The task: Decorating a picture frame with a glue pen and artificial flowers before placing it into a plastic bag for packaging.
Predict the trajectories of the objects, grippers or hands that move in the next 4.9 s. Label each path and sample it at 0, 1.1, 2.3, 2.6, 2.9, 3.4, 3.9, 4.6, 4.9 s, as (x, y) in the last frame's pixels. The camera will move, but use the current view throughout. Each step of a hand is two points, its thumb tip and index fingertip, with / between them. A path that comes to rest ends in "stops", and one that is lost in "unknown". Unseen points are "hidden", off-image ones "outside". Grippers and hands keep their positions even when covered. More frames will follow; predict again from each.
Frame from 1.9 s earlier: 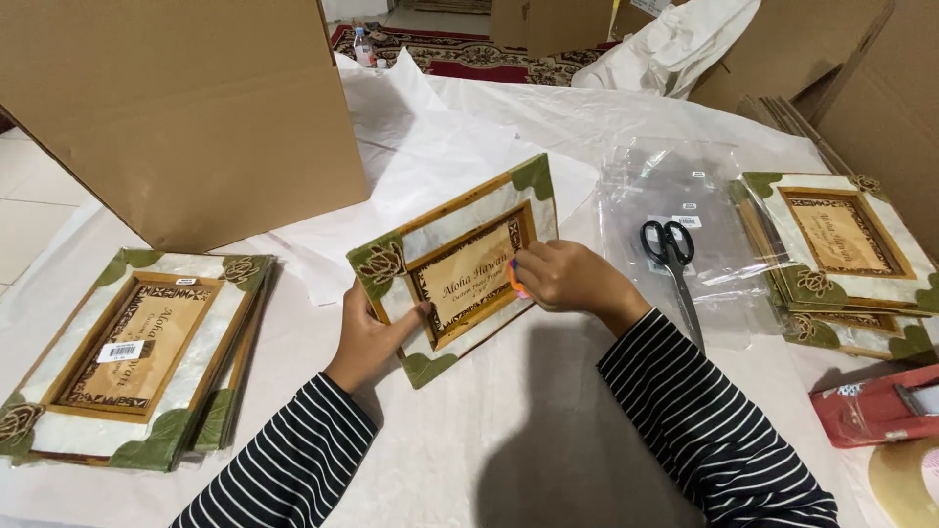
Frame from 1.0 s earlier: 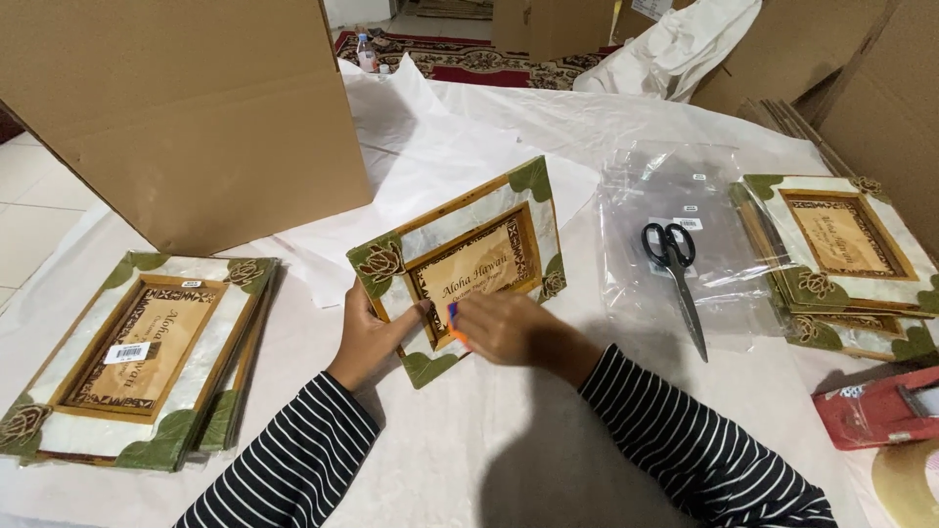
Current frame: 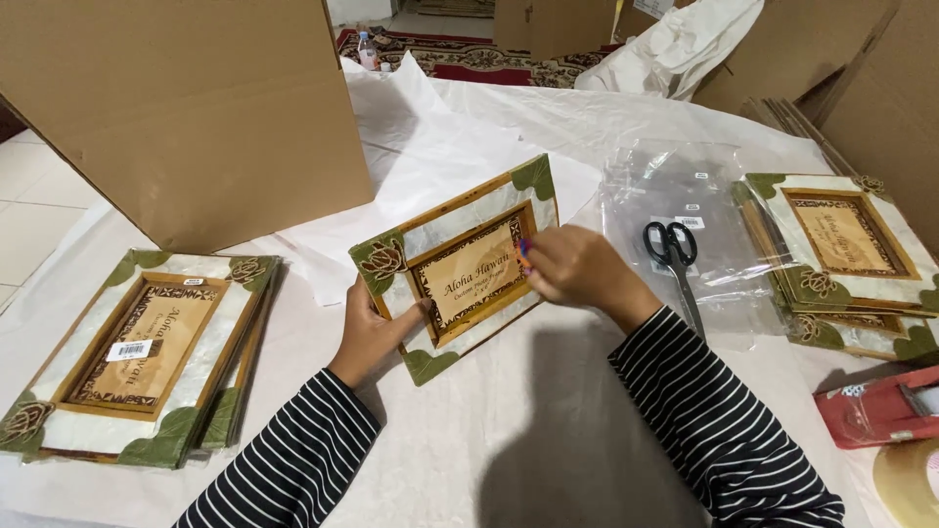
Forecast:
small pink, orange and blue cloth: (525, 255) (521, 247) (554, 221) (547, 226) (516, 249) hidden hidden (522, 259) (521, 252)
left hand: (430, 310)/(410, 268) (428, 314)/(409, 269) (432, 310)/(400, 258) (419, 304)/(393, 253) (421, 299)/(394, 251) (422, 306)/(397, 255) stops
right hand: (530, 263)/(541, 265) (529, 245)/(530, 243) (548, 240)/(553, 225) (549, 236)/(542, 224) (527, 259)/(524, 258) (527, 264)/(525, 265) (535, 274)/(532, 276) (535, 263)/(530, 265) (531, 263)/(528, 264)

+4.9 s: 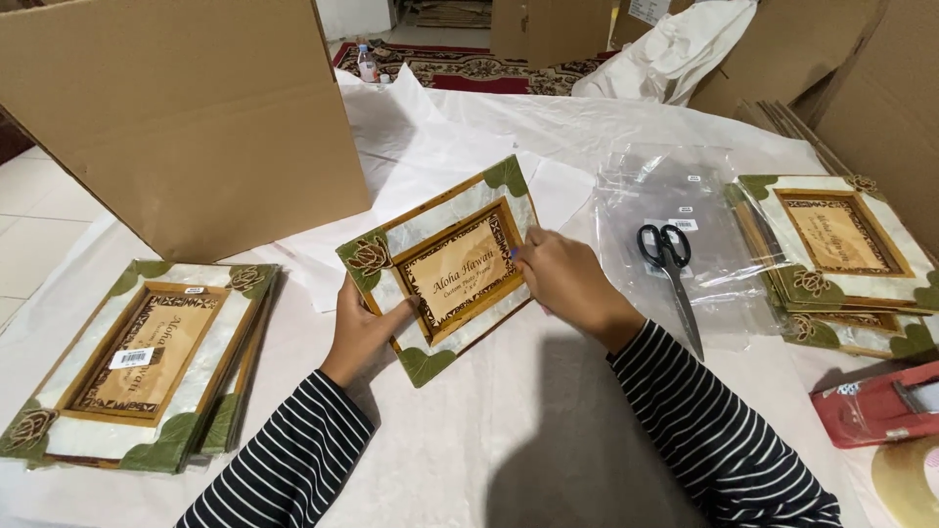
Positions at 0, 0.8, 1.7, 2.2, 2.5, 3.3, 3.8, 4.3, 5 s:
green and white Aloha Hawaii picture frame: (453, 271) (461, 274) (473, 273) (476, 273) (487, 273) (470, 273) stops
small pink, orange and blue cloth: (515, 255) (531, 228) (455, 286) (445, 323) (451, 317) (437, 337) (490, 293) (503, 267) (523, 226)
left hand: (425, 309)/(398, 259) (422, 314)/(404, 268) (431, 320)/(424, 286) (418, 317)/(419, 292) (430, 329)/(431, 298) (433, 314)/(419, 284) stops
right hand: (525, 265)/(523, 267) (528, 230)/(520, 224) (454, 301)/(437, 282) (437, 330)/(433, 330) (447, 318)/(443, 319) (446, 345)/(440, 349) (505, 309)/(504, 316) (545, 298)/(540, 297) (531, 241)/(524, 235)

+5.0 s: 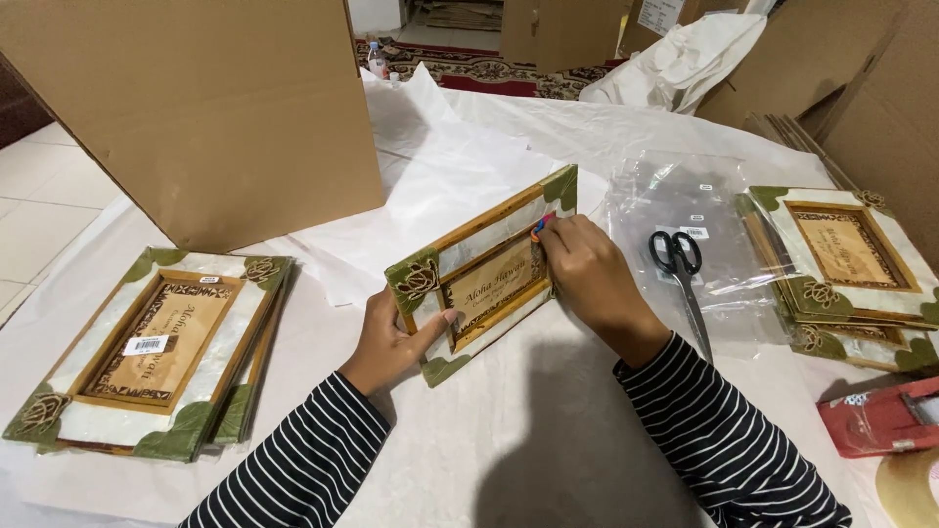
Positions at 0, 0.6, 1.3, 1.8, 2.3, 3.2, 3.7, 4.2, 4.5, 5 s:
small pink, orange and blue cloth: (543, 227) (490, 264) (571, 223) (818, 165) (838, 270) stops
black-handled scissors: (684, 279) (684, 279) (684, 279) (684, 279) (684, 279) (910, 281) (908, 303) (929, 339) stops
left hand: (452, 317)/(442, 279) (456, 322)/(448, 290) (442, 321)/(438, 292) (439, 310)/(428, 277) (437, 311)/(424, 283) (438, 305)/(421, 279) (443, 304)/(424, 279) (444, 304)/(426, 275) (447, 302)/(430, 279) (447, 303)/(441, 281)
right hand: (549, 243)/(542, 237) (491, 279)/(485, 276) (564, 224)/(568, 216) (831, 151)/(830, 159) (720, 224)/(730, 175) (874, 295)/(915, 263) (856, 283)/(890, 285) (694, 257)/(729, 248) (781, 283)/(815, 272) (882, 252)/(885, 248)

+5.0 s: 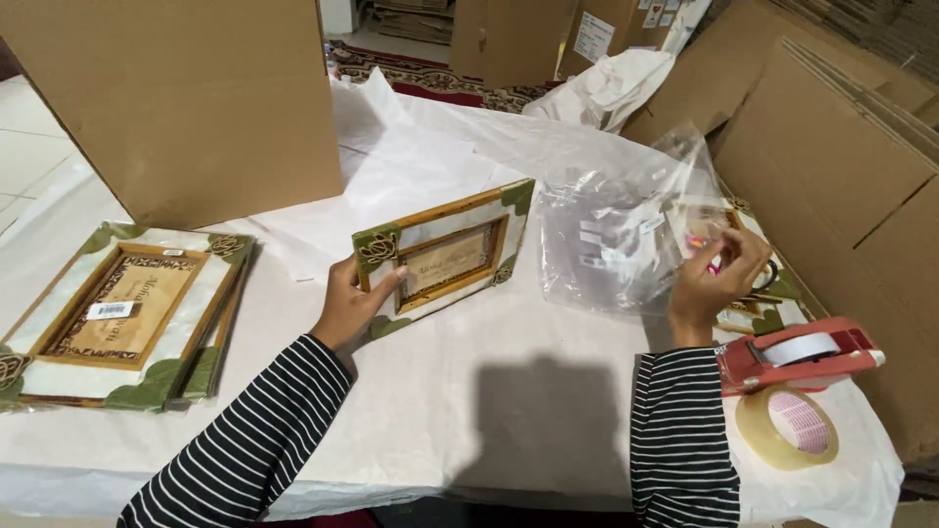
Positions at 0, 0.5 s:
green and white Aloha Hawaii picture frame: (446, 260) (423, 252)
clear plastic bag with barcode: (657, 217) (571, 255)
left hand: (403, 273)/(398, 254) (380, 250)/(369, 239)
right hand: (724, 233)/(725, 229) (512, 291)/(513, 289)

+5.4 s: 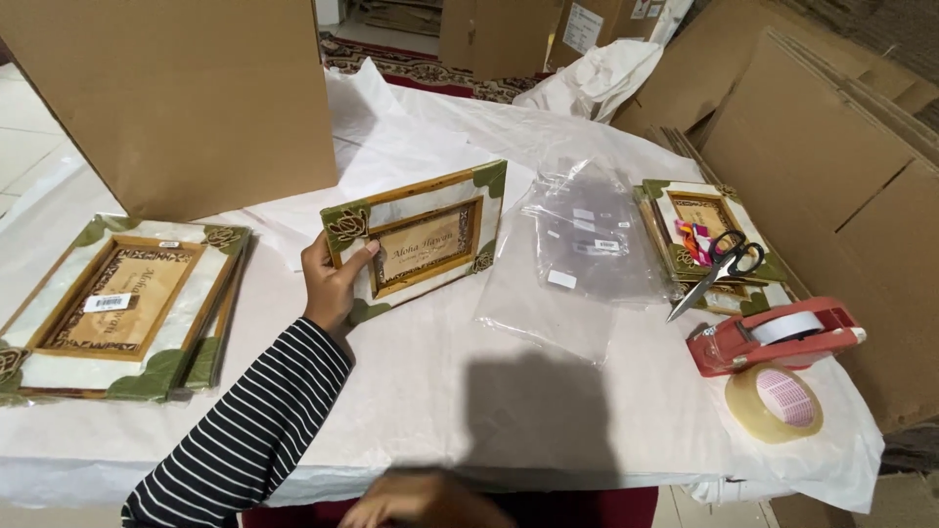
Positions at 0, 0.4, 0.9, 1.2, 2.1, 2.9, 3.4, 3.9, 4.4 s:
green and white Aloha Hawaii picture frame: (420, 243) (402, 218) (404, 214) (367, 183) (504, 329) (594, 192) (664, 189) (727, 243) (545, 365)
clear plastic bag with barcode: (555, 271) (555, 271) (641, 99) (502, 174) (414, 269) (414, 269) (412, 264) (423, 244) (399, 232)
left hand: (373, 244)/(365, 228) (363, 237)/(350, 226) (362, 241)/(351, 241) (340, 225)/(315, 227) (436, 384)/(438, 353) (426, 274)/(420, 235) (484, 331)/(476, 287) (462, 321)/(471, 288) (447, 264)/(499, 291)
right hand: outside (543, 317)/(535, 292) (707, 187)/(718, 187) (593, 226)/(618, 222) (548, 269)/(568, 227) (647, 234)/(642, 239) (688, 235)/(657, 221) (654, 240)/(633, 240) (583, 293)/(573, 279)

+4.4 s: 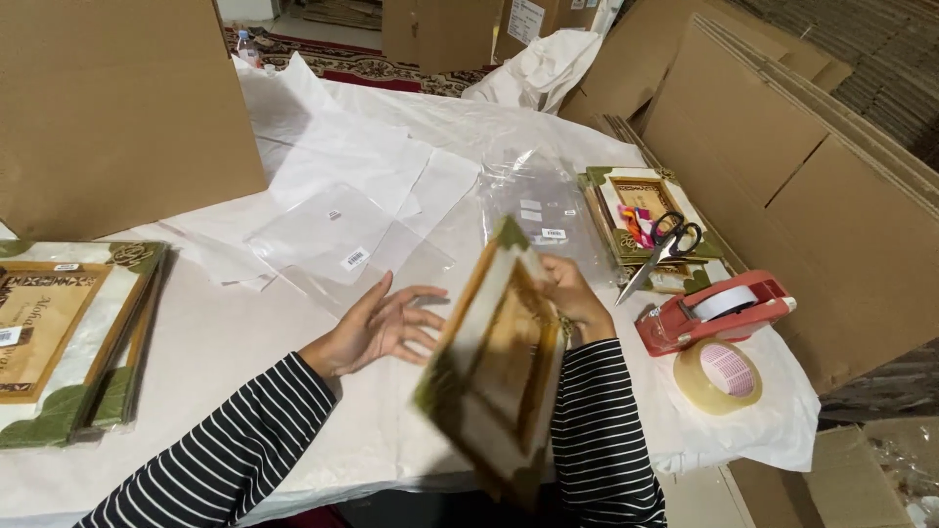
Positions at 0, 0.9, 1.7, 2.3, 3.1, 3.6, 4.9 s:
green and white Aloha Hawaii picture frame: (496, 367) (406, 245) (470, 237) (542, 216) (460, 300) (464, 284) (467, 288)
clear plastic bag with barcode: (346, 245) (346, 245) (346, 245) (347, 248) (319, 220) stops
left hand: (384, 273)/(444, 294) (393, 262)/(351, 234) (434, 309)/(416, 265) (390, 314)/(392, 299) (329, 256)/(336, 236) (360, 271)/(367, 250) (356, 305)/(374, 282)
right hand: (528, 290)/(520, 276) (526, 265)/(493, 262) (542, 252)/(532, 241) (598, 246)/(583, 231) (520, 271)/(514, 272) (519, 269)/(504, 268) (514, 266)/(509, 269)

